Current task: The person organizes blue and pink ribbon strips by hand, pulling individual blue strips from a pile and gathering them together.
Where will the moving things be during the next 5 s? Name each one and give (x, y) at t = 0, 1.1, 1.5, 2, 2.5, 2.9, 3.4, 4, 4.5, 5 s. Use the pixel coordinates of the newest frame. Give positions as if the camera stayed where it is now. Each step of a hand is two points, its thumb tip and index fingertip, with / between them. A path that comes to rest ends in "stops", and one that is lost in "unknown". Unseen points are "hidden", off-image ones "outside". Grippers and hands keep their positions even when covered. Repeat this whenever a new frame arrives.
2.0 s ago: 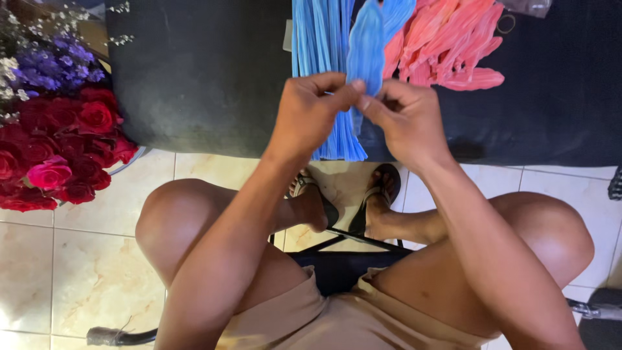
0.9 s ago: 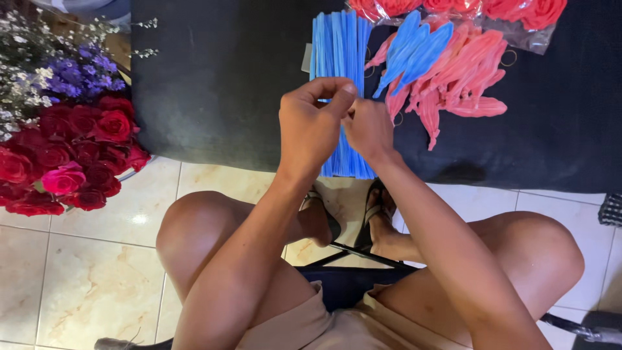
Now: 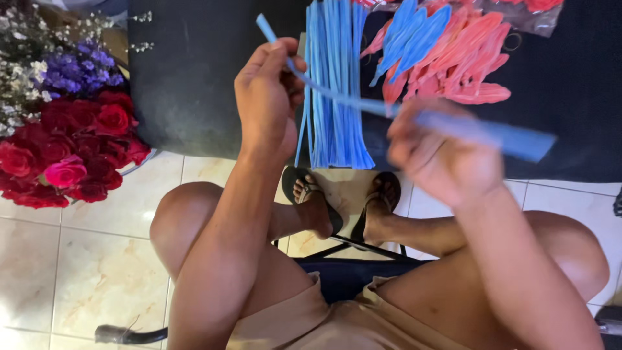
blue pipe-cleaner strip: (374, 106) (363, 113) (337, 86) (333, 79) (333, 71) (351, 77) (334, 94) (379, 89) (367, 99) (367, 99)
left hand: (282, 49)/(295, 49) (372, 86)/(367, 113) (325, 54)/(339, 59) (321, 53)/(336, 56) (364, 81)/(363, 74) (382, 100)/(363, 127) (318, 44)/(317, 72) (280, 28)/(291, 78) (332, 58)/(334, 99) (366, 91)/(366, 110)
right hand: (445, 119)/(407, 109) (378, 116)/(369, 138) (379, 117)/(351, 128) (370, 126)/(353, 121) (376, 112)/(370, 114) (377, 113)/(373, 127) (371, 136)/(369, 150) (390, 118)/(382, 124) (366, 145)/(363, 148) (373, 114)/(370, 104)

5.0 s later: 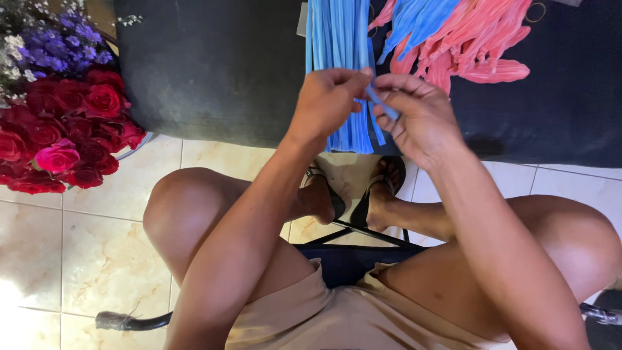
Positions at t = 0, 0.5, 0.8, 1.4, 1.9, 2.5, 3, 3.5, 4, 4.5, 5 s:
blue pipe-cleaner strip: (367, 73) (336, 86) (392, 94) hidden hidden hidden hidden hidden (386, 63) stops
left hand: (371, 68)/(371, 89) (298, 21)/(310, 14) outside/(284, 8) (399, 79)/(403, 89) (357, 38)/(363, 40) (336, 21)/(346, 21) (358, 34)/(362, 43) (360, 46)/(347, 83) (227, 0)/(221, 15) outside/(297, 50) (333, 23)/(334, 70)
right hand: (378, 94)/(375, 83) (377, 160)/(359, 149) (469, 89)/(465, 70) (396, 85)/(409, 84) (402, 82)/(359, 112) (378, 114)/(363, 108) (383, 99)/(380, 104) (386, 100)/(384, 117) (409, 93)/(401, 105) (381, 105)/(393, 103) (387, 94)/(382, 100)

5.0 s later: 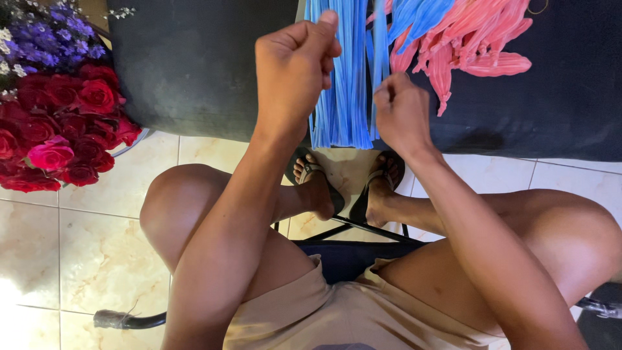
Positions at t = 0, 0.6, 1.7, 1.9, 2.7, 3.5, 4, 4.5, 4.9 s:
blue pipe-cleaner strip: hidden (398, 53) (409, 68) (387, 126) (377, 68) (354, 51) (367, 35) (355, 53) (357, 39)
left hand: (333, 13)/(333, 62) (339, 52)/(342, 65) outside/(271, 7) (374, 32)/(359, 70) (372, 34)/(369, 54) (325, 1)/(336, 14) (393, 51)/(360, 87) (346, 13)/(342, 48) (223, 7)/(230, 9)
right hand: (387, 88)/(382, 94) (399, 75)/(406, 68) (463, 59)/(456, 56) (426, 63)/(422, 65) (413, 69)/(371, 96) (385, 97)/(382, 85) (392, 80)/(387, 87) (391, 94)/(388, 109) (402, 84)/(395, 91)

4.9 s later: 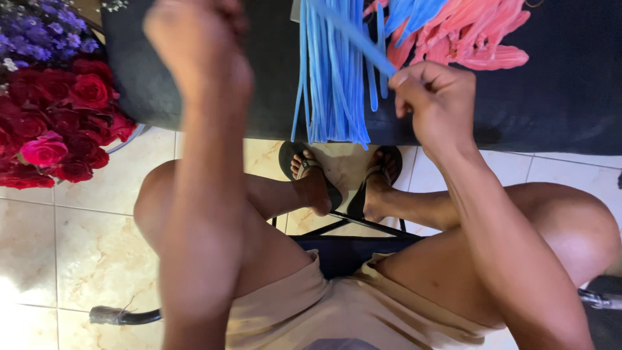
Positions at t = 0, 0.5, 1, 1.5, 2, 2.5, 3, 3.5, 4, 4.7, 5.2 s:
blue pipe-cleaner strip: (382, 44) (382, 44) (382, 44) (382, 44) (382, 44) (382, 44) (382, 44) hidden hidden (428, 48) (437, 77)
blue pipe-cleaner strip: (353, 35) (378, 48) (378, 48) (396, 41) (411, 35) (365, 26) (393, 57) (414, 82) (431, 90) (411, 91) (419, 81)
blue pipe-cleaner strip: hidden hidden (370, 54) (483, 38) (548, 57) (429, 91) (417, 99) (469, 108) (490, 113) (458, 107) (459, 110)
left hand: (218, 1)/(225, 4) outside/(261, 13) (350, 50)/(353, 49) (383, 77)/(385, 78) (387, 30)/(383, 38) (363, 36)/(360, 30) (392, 58)/(400, 50) (393, 53)/(399, 54) (375, 58)/(382, 66) (400, 15)/(397, 21) (405, 36)/(430, 19)
right hand: (398, 80)/(391, 87) (362, 94)/(368, 100) (376, 90)/(377, 83) (489, 15)/(490, 21) (560, 6)/(582, 29) (421, 69)/(411, 86) (415, 62)/(413, 52) (450, 52)/(448, 62) (471, 61)/(465, 74) (446, 69)/(445, 82) (440, 65)/(442, 76)

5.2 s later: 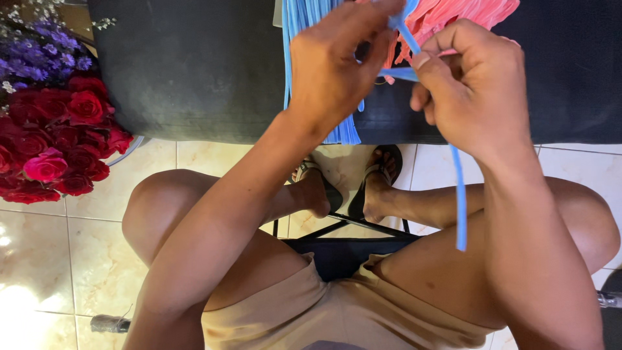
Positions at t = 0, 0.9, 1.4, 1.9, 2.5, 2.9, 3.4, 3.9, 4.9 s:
blue pipe-cleaner strip: (361, 105) (369, 59) (372, 39) (359, 81) (365, 74) (390, 81) (366, 43) (401, 45) (370, 100)
blue pipe-cleaner strip: (394, 72) (428, 89) (445, 86) (377, 110) (375, 107) (394, 80) (367, 48) (401, 47) (362, 98)
blue pipe-cleaner strip: (398, 74) (423, 93) (435, 83) (377, 103) (377, 99) (394, 80) (367, 51) (401, 49) (357, 101)
blue pipe-cleaner strip: (439, 102) (483, 91) (522, 89) (434, 113) (431, 108) (421, 95) (412, 79) (417, 51) (405, 61)
left hand: (378, 29)/(398, 9) (369, 96)/(368, 96) outside/(347, 31) (363, 32)/(363, 26) (366, 30)/(366, 24) (391, 63)/(395, 68) (387, 52)/(373, 13) (394, 69)/(400, 44) (394, 44)/(410, 27)
right hand: (416, 57)/(419, 68) (453, 39)/(455, 60) (501, 17)/(495, 43) (405, 65)/(410, 89) (408, 68)/(405, 86) (404, 55)/(408, 41) (405, 71)/(404, 54) (410, 45)/(415, 56) (405, 81)/(416, 69)

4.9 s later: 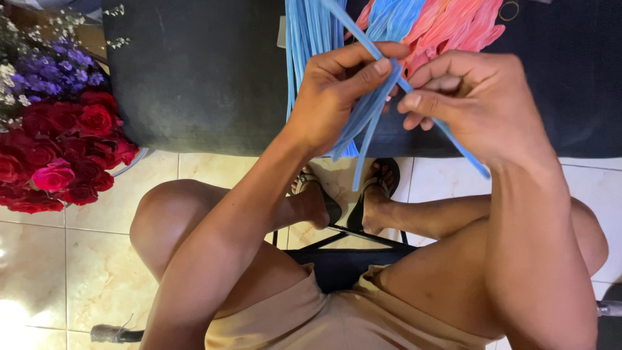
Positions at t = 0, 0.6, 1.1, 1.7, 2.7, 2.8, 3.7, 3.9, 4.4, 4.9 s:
blue pipe-cleaner strip: (369, 117) (368, 119) (361, 126) (360, 129) (358, 156) (362, 157) (383, 161) (382, 165) (350, 156) (324, 165)
blue pipe-cleaner strip: (362, 115) (363, 119) (357, 126) (358, 129) (355, 157) (357, 158) (378, 161) (379, 165) (348, 158) (323, 166)
blue pipe-cleaner strip: (357, 117) (360, 119) (355, 126) (355, 129) (352, 157) (354, 158) (375, 162) (376, 167) (346, 159) (321, 167)
blue pipe-cleaner strip: (400, 82) (414, 72) (413, 58) (396, 56) (415, 101) (420, 96) (444, 85) (453, 86) (446, 78) (464, 66)
left hand: (390, 67)/(405, 51) (376, 58)/(404, 36) (373, 60)/(403, 34) (380, 66)/(393, 20) (406, 97)/(414, 111) (412, 105)/(411, 116) (419, 110)/(433, 125) (423, 121)/(437, 133) (398, 111)/(399, 132) (397, 119)/(396, 141)
right hand: (401, 99)/(411, 89) (445, 98)/(427, 74) (455, 69)/(436, 52) (450, 54)/(437, 44) (471, 54)/(439, 61) (472, 52)/(446, 60) (505, 48)/(483, 56) (516, 44)/(491, 63) (414, 103)/(412, 78) (401, 105)/(402, 110)

